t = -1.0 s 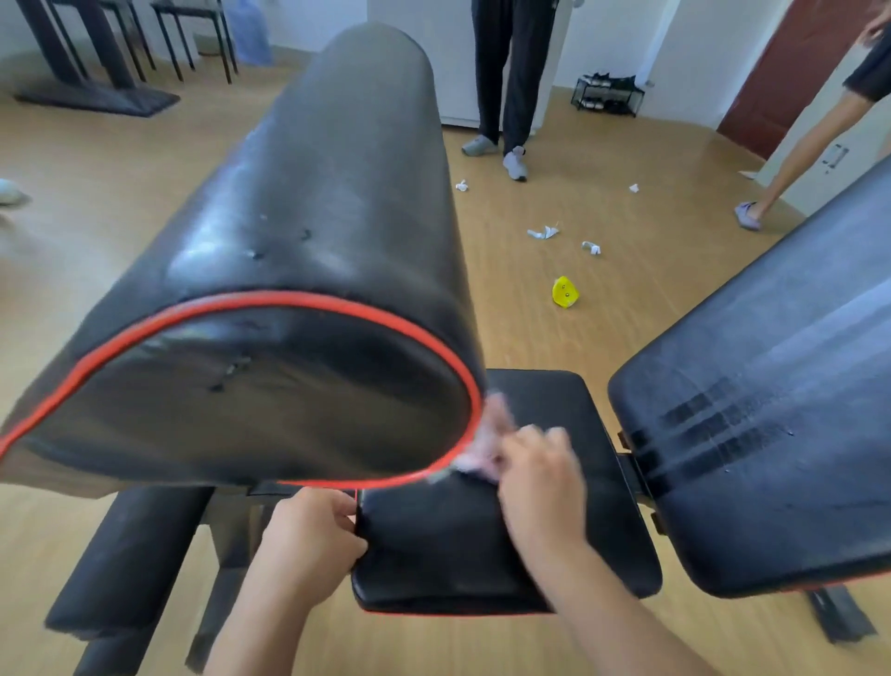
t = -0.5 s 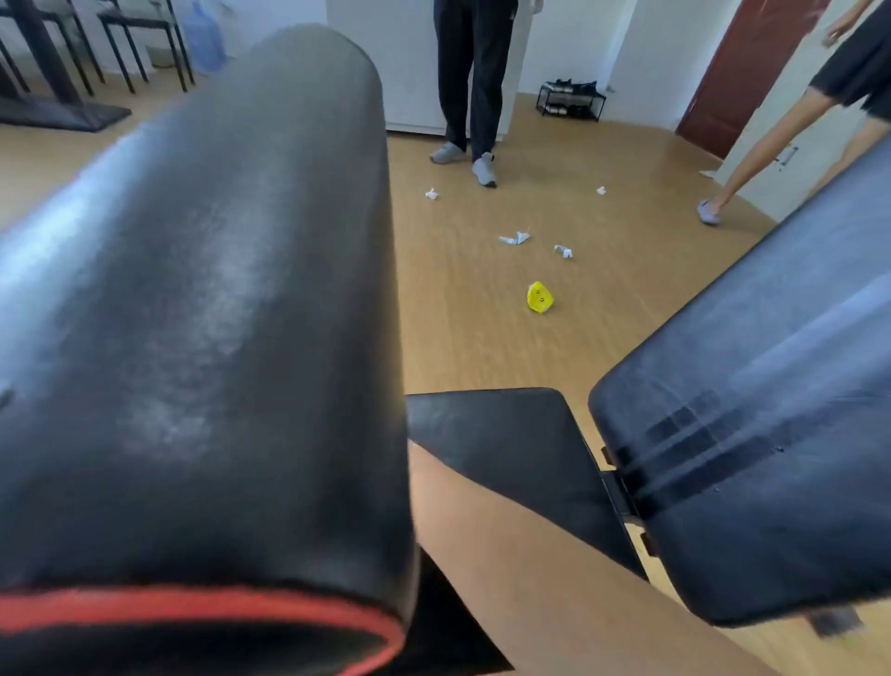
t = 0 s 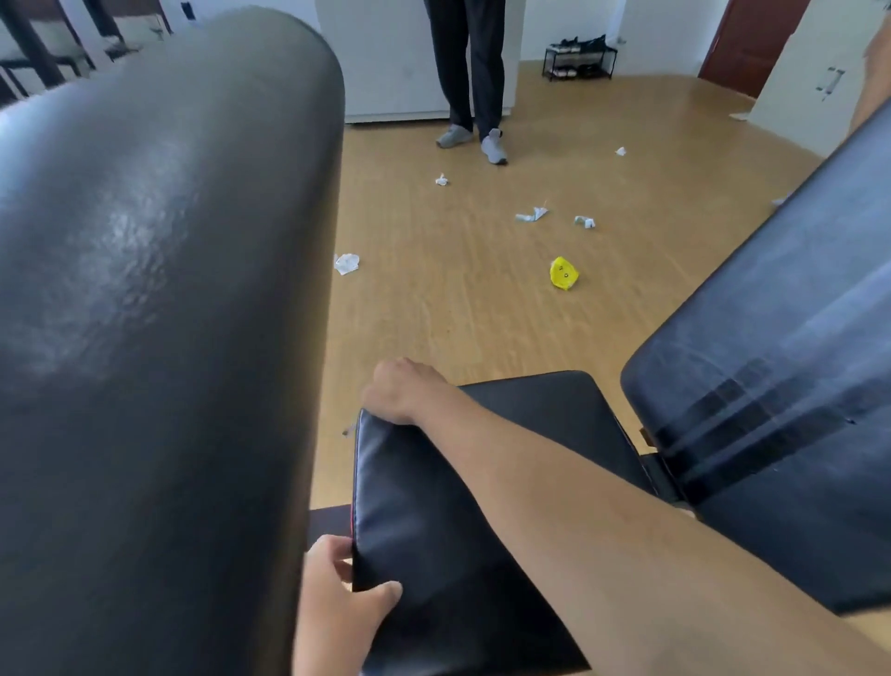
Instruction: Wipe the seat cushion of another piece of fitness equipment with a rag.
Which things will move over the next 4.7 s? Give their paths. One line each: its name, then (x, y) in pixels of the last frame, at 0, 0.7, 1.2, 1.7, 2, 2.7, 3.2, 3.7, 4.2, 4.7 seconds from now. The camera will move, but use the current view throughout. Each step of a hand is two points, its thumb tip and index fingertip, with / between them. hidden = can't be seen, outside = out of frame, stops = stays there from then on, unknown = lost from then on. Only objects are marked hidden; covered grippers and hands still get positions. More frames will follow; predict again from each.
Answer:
pink rag with patterned trim: hidden hidden hidden (639, 459) (675, 516) outside (456, 674) (624, 669) (345, 597) (340, 503)
left hand: (409, 589)/(372, 567) (404, 579)/(368, 549) (400, 584)/(367, 553) (400, 583)/(362, 551) (403, 584)/(370, 557) (397, 582)/(379, 588) (395, 589)/(364, 583) (375, 600)/(365, 573) (286, 560)/(307, 583) (311, 618)/(339, 596)
right hand: (380, 393)/(384, 403) (485, 375)/(490, 382) (555, 377)/(548, 384) (667, 502)/(652, 479) (703, 554)/(696, 560) outside outside/(473, 665) (630, 661)/(628, 674) (360, 659)/(338, 652) (368, 463)/(343, 474)

